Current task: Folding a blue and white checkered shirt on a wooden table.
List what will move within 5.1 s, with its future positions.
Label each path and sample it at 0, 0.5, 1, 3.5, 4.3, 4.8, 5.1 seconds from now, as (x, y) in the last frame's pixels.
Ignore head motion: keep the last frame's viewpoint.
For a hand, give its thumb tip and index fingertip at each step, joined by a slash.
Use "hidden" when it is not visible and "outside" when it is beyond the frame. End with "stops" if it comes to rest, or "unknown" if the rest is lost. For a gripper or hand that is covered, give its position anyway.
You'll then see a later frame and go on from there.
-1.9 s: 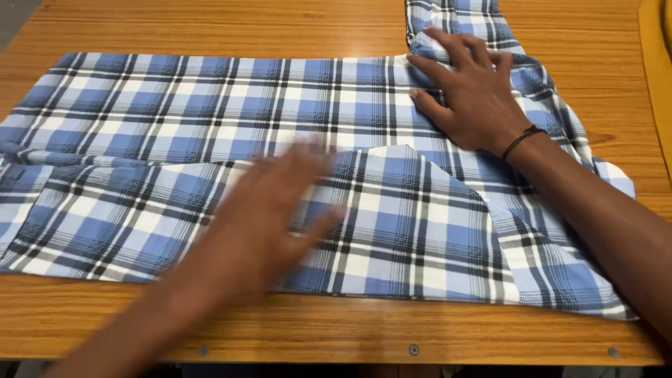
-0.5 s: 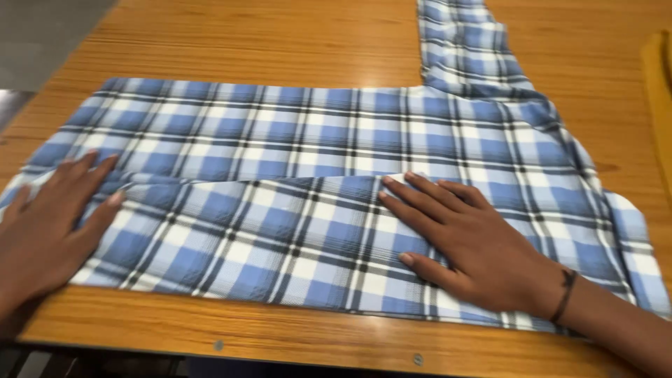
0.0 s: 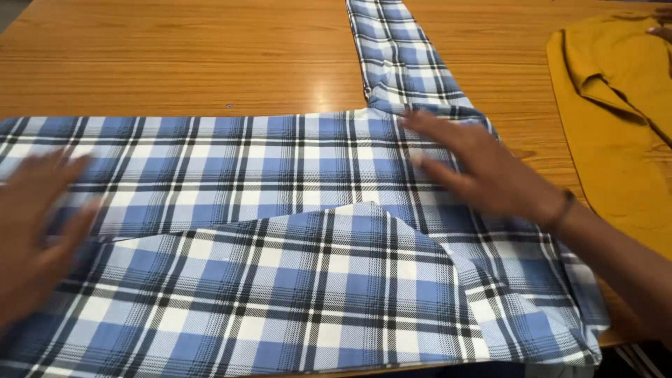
blue and white checkered shirt: (299, 204) (299, 204) (299, 204) (318, 194) (306, 200) stops
left hand: (98, 205)/(84, 159) (164, 160)/(166, 122) (141, 134)/(146, 107) unknown
right hand: (419, 164)/(403, 121) (430, 151)/(422, 111) (427, 145)/(421, 105) (497, 119)/(503, 115) (514, 85)/(521, 101) (462, 122)/(462, 97) (441, 157)/(427, 116)

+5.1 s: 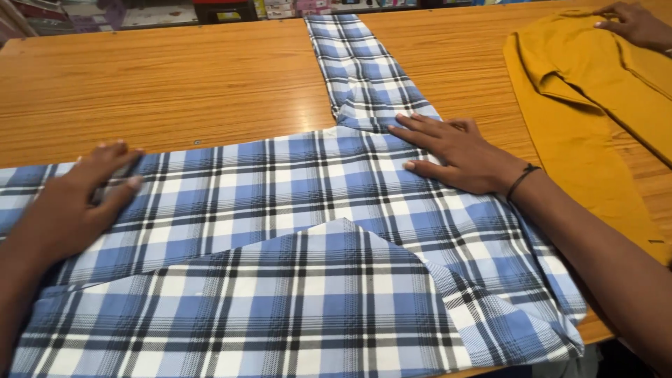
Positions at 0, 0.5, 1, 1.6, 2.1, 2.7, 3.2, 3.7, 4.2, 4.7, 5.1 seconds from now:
left hand: (129, 182)/(128, 151) (16, 178)/outside (197, 172)/(200, 130) (349, 182)/(351, 146) (77, 196)/(67, 164) (255, 231)/(234, 182) (255, 233)/(237, 187) (217, 314)/(203, 245) outside (190, 279)/(163, 216) (200, 213)/(205, 168)
right hand: (410, 168)/(394, 129) (409, 173)/(394, 132) (410, 170)/(396, 129) (410, 170)/(395, 130) (412, 169)/(397, 131) (415, 170)/(403, 124) (402, 210)/(387, 160) (374, 343)/(326, 265) (371, 342)/(324, 264) (386, 282)/(348, 238) (407, 214)/(381, 174)

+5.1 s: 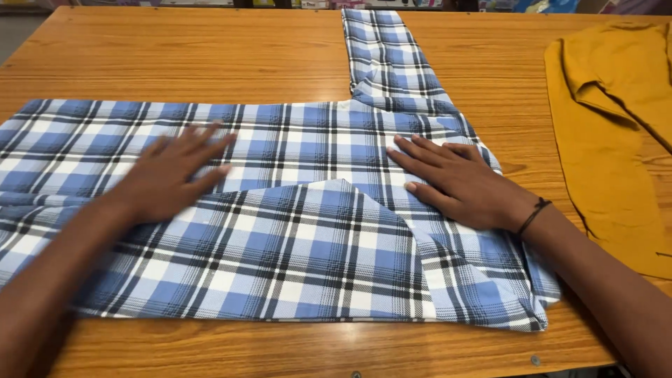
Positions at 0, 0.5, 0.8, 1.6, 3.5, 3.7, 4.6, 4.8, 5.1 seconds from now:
left hand: (224, 168)/(232, 131) (85, 127)/(68, 114) (73, 144)/(60, 130) (70, 134)/(47, 124) unknown
right hand: (413, 187)/(393, 149) (416, 190)/(403, 145) (415, 189)/(408, 141) (502, 113)/(487, 100) (407, 188)/(404, 138) stops

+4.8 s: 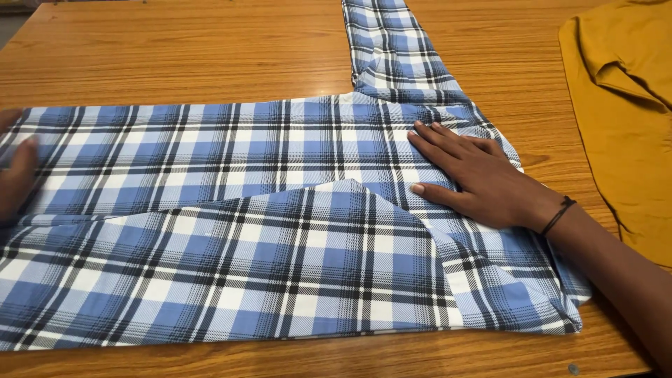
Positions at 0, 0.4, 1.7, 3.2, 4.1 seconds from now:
left hand: (41, 144)/(28, 129) (177, 173)/(175, 135) (67, 134)/(51, 119) (124, 153)/(115, 124) (57, 153)/(19, 131)

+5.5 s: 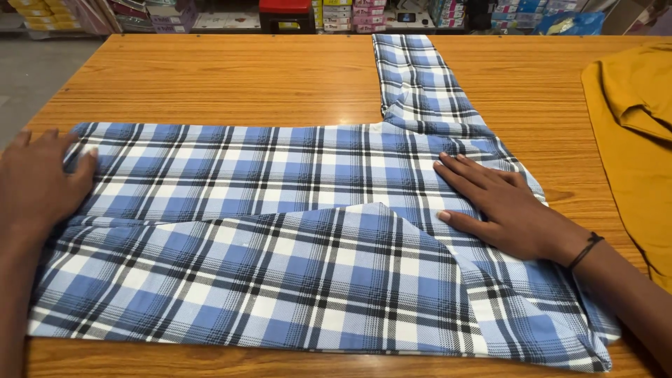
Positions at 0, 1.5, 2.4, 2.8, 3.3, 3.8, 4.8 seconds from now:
blue and white checkered shirt: (320, 203) (320, 203) (320, 203) (320, 203) (320, 203) (320, 203) (324, 218)
left hand: (99, 157)/(78, 139) (270, 211)/(275, 164) (131, 247)/(126, 200) (99, 237)/(80, 202) (93, 240)/(80, 202) (98, 250)/(100, 214) (155, 226)/(136, 190)
right hand: (447, 217)/(440, 165) (447, 217)/(436, 164) (399, 309)/(367, 237) (399, 309)/(367, 237) (426, 263)/(399, 196) (456, 203)/(454, 156) (438, 176)/(442, 150)

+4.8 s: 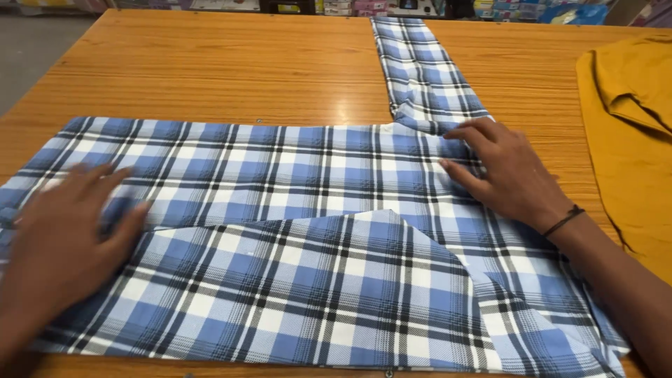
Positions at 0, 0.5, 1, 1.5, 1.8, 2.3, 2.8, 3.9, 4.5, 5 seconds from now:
left hand: (145, 213)/(123, 174) (365, 175)/(365, 138) (132, 142)/(120, 112) (103, 137)/(82, 106) (122, 117)/(121, 103) (214, 174)/(224, 135) (182, 161)/(181, 126) stops
right hand: (445, 168)/(450, 140) (441, 183)/(432, 140) (438, 183)/(431, 139) (439, 184)/(434, 139) (440, 184)/(437, 139) (443, 184)/(431, 145) stops

